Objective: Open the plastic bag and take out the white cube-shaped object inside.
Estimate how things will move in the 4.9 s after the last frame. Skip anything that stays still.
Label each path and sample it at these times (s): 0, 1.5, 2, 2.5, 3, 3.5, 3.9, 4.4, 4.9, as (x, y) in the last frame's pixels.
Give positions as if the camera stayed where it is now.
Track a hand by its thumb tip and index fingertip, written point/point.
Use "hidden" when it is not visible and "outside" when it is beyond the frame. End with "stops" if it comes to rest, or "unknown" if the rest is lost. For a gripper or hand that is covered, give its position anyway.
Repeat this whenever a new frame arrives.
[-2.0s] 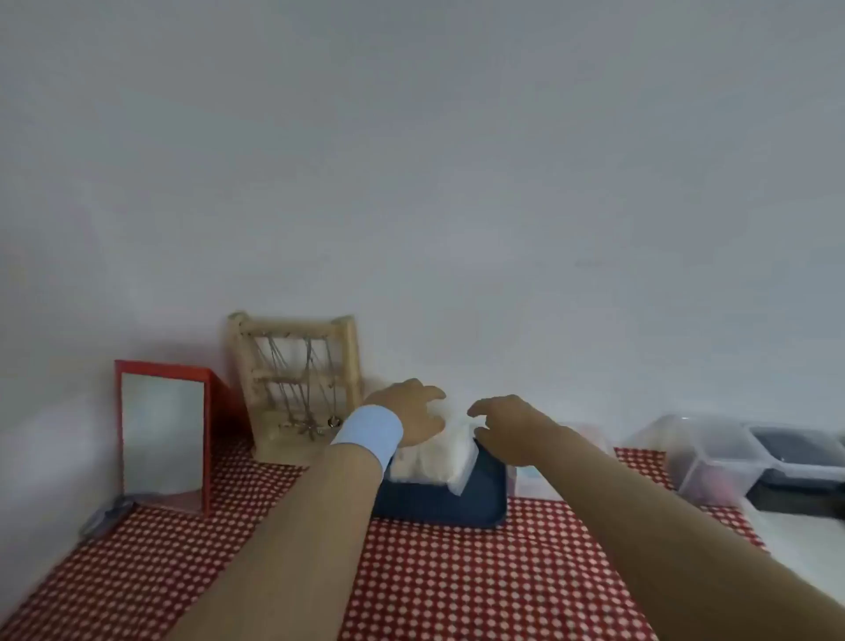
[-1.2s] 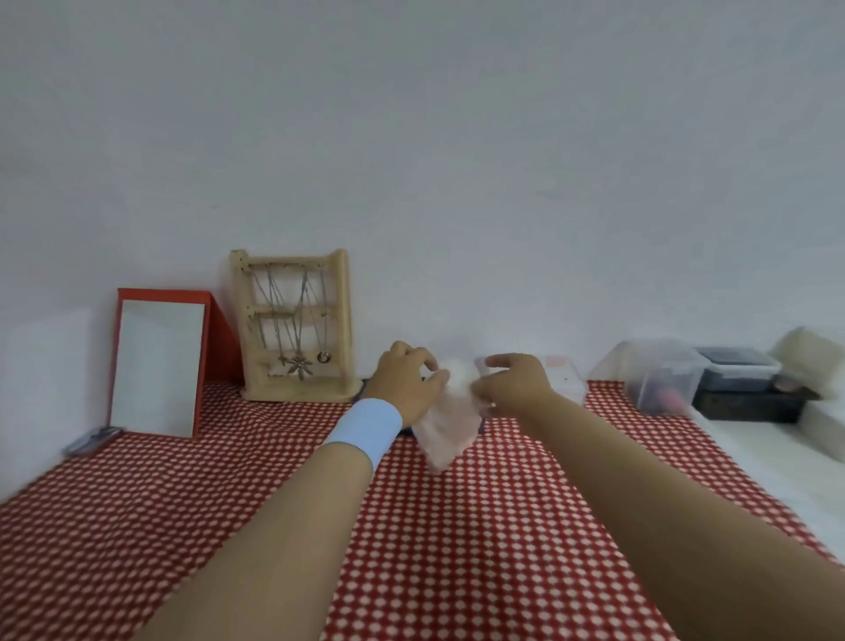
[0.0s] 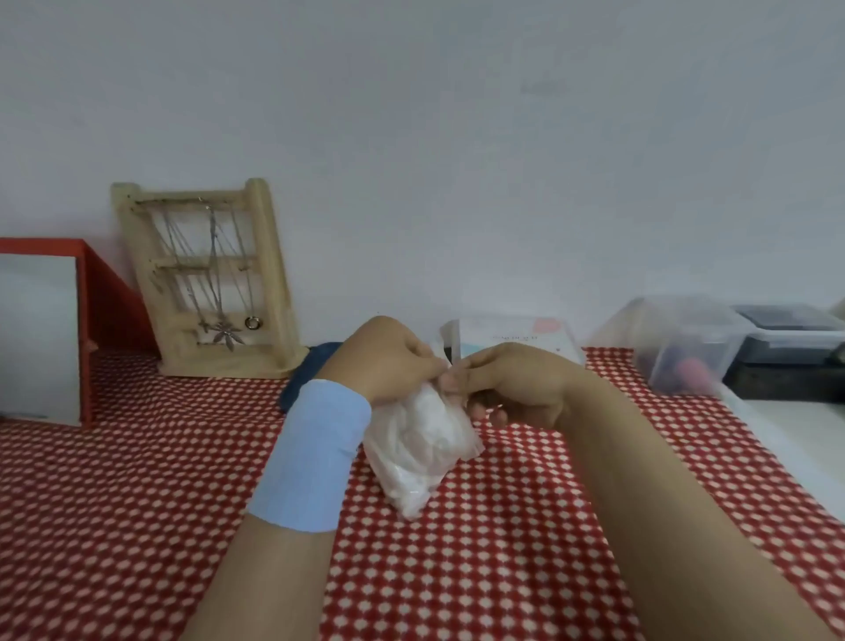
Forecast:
clear plastic bag: (420, 444) (464, 419) (435, 411) (413, 412) (403, 421) (409, 421) (410, 423) (389, 437) (401, 427)
pile of white cotton pads: hidden hidden hidden (483, 414) (525, 503) (525, 503) (507, 477) (487, 495) (487, 495)
left hand: (444, 361)/(444, 373) (468, 446)/(471, 328) (447, 447)/(455, 342) (415, 431)/(430, 346) (419, 446)/(422, 340) (423, 448)/(430, 344) (427, 458)/(423, 349) (398, 397)/(399, 355) (414, 366)/(409, 327)
right hand: (438, 388)/(444, 398) (490, 348)/(479, 330) (449, 397)/(446, 379) (506, 389)/(496, 377) (429, 408)/(422, 402) (444, 411)/(432, 414) (493, 417)/(475, 415) (427, 407)/(411, 359) (414, 378)/(421, 381)

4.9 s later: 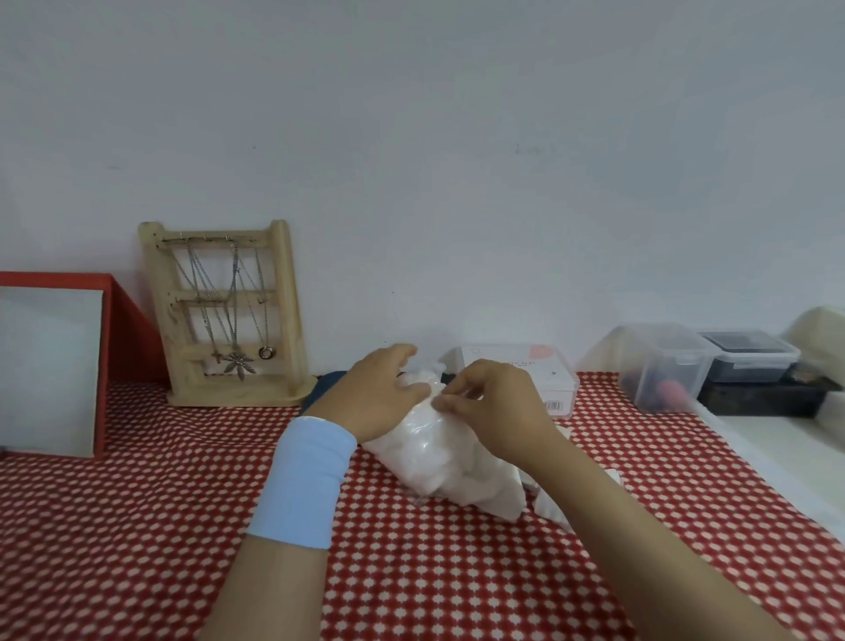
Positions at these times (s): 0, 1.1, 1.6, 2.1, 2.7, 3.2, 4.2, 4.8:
clear plastic bag: (425, 443) (406, 445) (407, 438) (393, 432) (397, 429) (405, 436) (432, 416) (412, 447)
pile of white cotton pads: (515, 492) (515, 492) (515, 492) (518, 473) (514, 486) stops
left hand: (434, 387)/(425, 353) (409, 374)/(412, 361) (399, 381)/(413, 394) (385, 368)/(396, 365) (403, 425)/(398, 372) (388, 391)/(377, 395) (423, 375)/(420, 349) (410, 403)/(415, 383)
right hand: (433, 398)/(441, 401) (478, 408)/(477, 414) (450, 436)/(420, 414) (489, 418)/(477, 405) (457, 416)/(486, 445) (455, 378)/(438, 353) (443, 373)/(445, 379) (472, 397)/(464, 395)

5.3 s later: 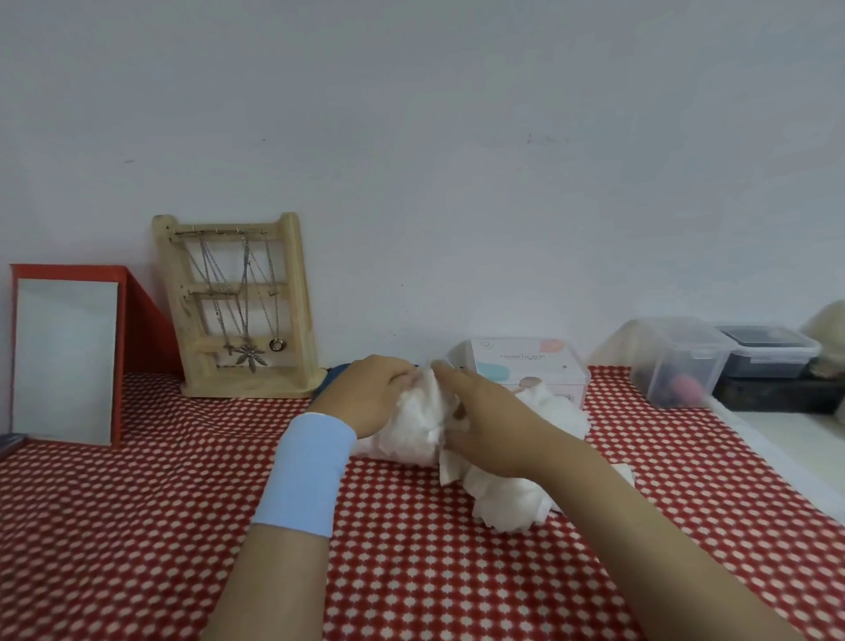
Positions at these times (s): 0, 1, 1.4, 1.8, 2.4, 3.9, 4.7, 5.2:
clear plastic bag: (409, 420) (402, 415) (402, 431) (397, 439) (432, 391) (484, 362) (512, 293) (543, 286)
pile of white cotton pads: (518, 489) (512, 469) stops
left hand: (406, 371)/(417, 394) (363, 399)/(397, 382) (386, 392)/(410, 364) (385, 382)/(362, 361) (440, 350)/(445, 294) (444, 273)/(444, 274) (474, 272)/(451, 250) (482, 307)/(468, 286)
right hand: (443, 426)/(427, 378) (491, 408)/(470, 402) (466, 398)/(453, 384) (451, 420)/(450, 417) (463, 356)/(461, 354) (496, 297)/(490, 314) (560, 312)/(544, 311) (603, 310)/(627, 295)

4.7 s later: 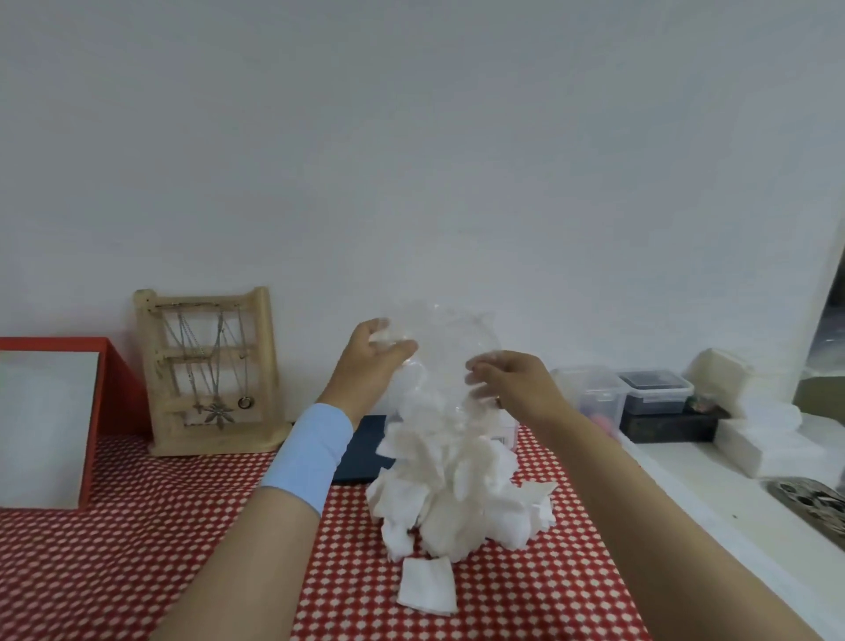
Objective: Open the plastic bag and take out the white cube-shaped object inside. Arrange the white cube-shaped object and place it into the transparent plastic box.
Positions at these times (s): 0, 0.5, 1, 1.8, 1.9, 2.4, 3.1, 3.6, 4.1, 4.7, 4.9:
clear plastic bag: (438, 359) (458, 354) (441, 371) (500, 348) (507, 353) (535, 397) (530, 429) (542, 413) stops
pile of white cotton pads: (456, 489) (456, 489) (456, 489) (456, 489) (456, 489) (456, 489) (456, 489) (456, 489) (446, 517) (440, 527) (443, 525)
left hand: (410, 343)/(394, 324) (419, 369)/(407, 353) (409, 372)/(412, 352) (469, 346)/(480, 303) (475, 343)/(489, 307) (507, 371)/(531, 349) (503, 398)/(490, 391) (402, 417)/(402, 412) (359, 491)/(370, 482) (335, 483)/(363, 474) (335, 483)/(347, 487)
right hand: (480, 371)/(468, 370) (513, 367)/(528, 357) (476, 380)/(480, 344) (528, 358)/(520, 348) (526, 361)/(528, 326) (548, 389)/(539, 358) (544, 423)/(521, 396) (411, 409)/(399, 410) (406, 509)/(406, 471) (377, 462)/(401, 471) (397, 470)/(417, 465)

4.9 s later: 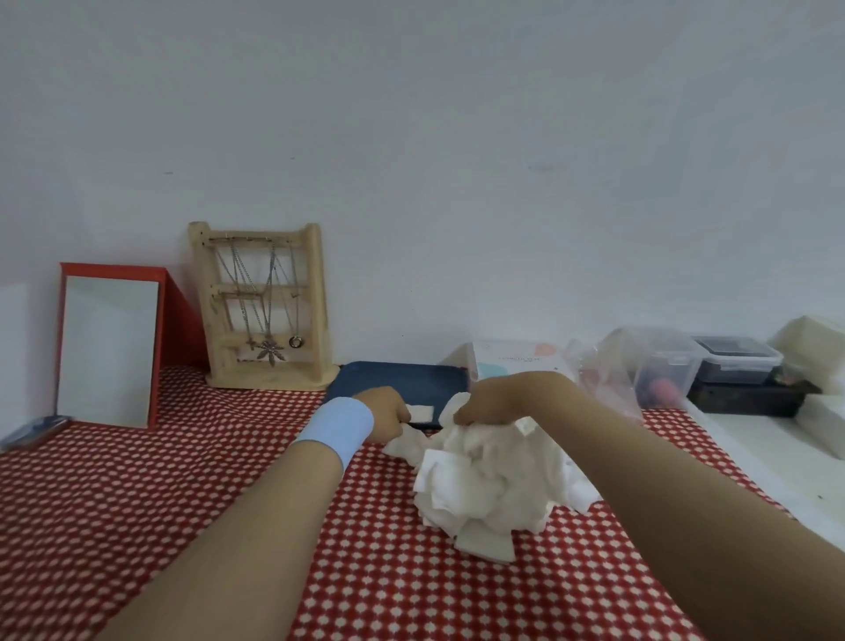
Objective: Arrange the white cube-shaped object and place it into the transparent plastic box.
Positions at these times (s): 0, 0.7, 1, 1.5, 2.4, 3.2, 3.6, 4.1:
pile of white cotton pads: (491, 476) (494, 480) (500, 477) (514, 489) stops
transparent plastic box with labeled hinged lid: (520, 362) (520, 362) (520, 362) (520, 362) (501, 375) (520, 367) (517, 369) (515, 353)
left hand: (386, 425)/(397, 430) (429, 399)/(419, 419) (495, 386)/(492, 382) (535, 439)/(514, 396) (485, 365)/(484, 339) (485, 323)/(467, 322) (464, 377)/(470, 370) (505, 348)/(504, 344)
right hand: (453, 417)/(470, 415) (462, 413)/(462, 395) (479, 395)/(482, 382) (540, 433)/(532, 393) (524, 381)/(520, 360) (548, 315)/(580, 311) (538, 362)/(535, 326) (546, 351)/(541, 359)

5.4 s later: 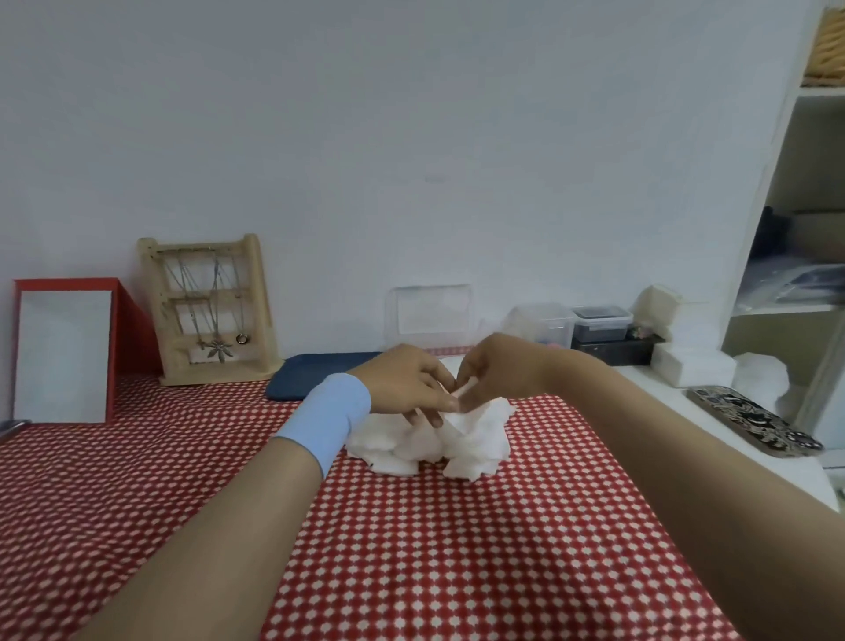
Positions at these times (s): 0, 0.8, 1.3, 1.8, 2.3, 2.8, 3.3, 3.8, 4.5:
white square cotton pad: (456, 394) (394, 322) (399, 335) (406, 335) (406, 338) (411, 342) (408, 343) (391, 339) (391, 345)
left hand: (459, 402)/(458, 391) (386, 320)/(390, 321) (397, 332)/(404, 333) (410, 337)/(411, 328) (409, 347)/(412, 334) (409, 330)/(419, 340) (410, 335)/(415, 340) (392, 344)/(392, 334) (394, 338)/(403, 336)
right hand: (452, 405)/(458, 395) (428, 363)/(409, 354) (422, 329)/(420, 334) (416, 310)/(422, 336) (416, 316)/(414, 321) (410, 330)/(412, 327) (401, 331)/(404, 320) (426, 385)/(417, 377) (416, 326)/(405, 314)

